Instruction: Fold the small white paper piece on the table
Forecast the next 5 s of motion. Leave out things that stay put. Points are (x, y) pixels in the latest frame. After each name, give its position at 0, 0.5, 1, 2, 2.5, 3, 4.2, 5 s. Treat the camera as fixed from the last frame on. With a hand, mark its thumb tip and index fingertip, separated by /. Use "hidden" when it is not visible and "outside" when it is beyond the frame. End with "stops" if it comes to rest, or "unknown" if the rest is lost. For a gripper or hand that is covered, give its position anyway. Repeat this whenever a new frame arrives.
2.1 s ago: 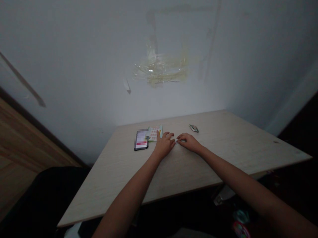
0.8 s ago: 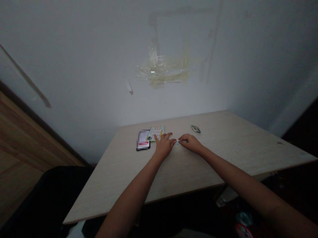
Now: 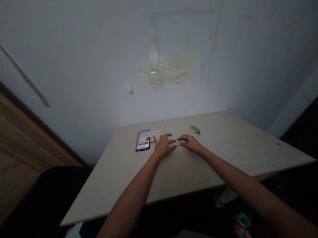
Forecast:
left hand: (177, 146)/(177, 142) (175, 142)/(176, 142) (175, 141)/(175, 141) (175, 139)/(175, 140) (171, 138)/(172, 139) (169, 137)/(170, 138) (174, 142)/(174, 142) (175, 142)/(173, 142)
right hand: (180, 144)/(177, 141) (178, 141)/(176, 141) (179, 140)/(177, 140) (179, 139)/(179, 140) (181, 137)/(180, 138) (183, 135)/(182, 136) (183, 138)/(181, 137) (180, 141)/(181, 140)

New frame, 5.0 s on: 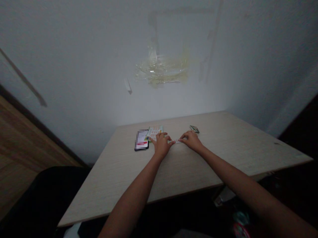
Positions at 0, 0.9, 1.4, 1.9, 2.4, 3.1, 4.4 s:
right hand: (179, 140)/(181, 139) (179, 140)/(178, 137) (178, 143)/(176, 141) (177, 144)/(175, 146) (177, 145)/(175, 144) stops

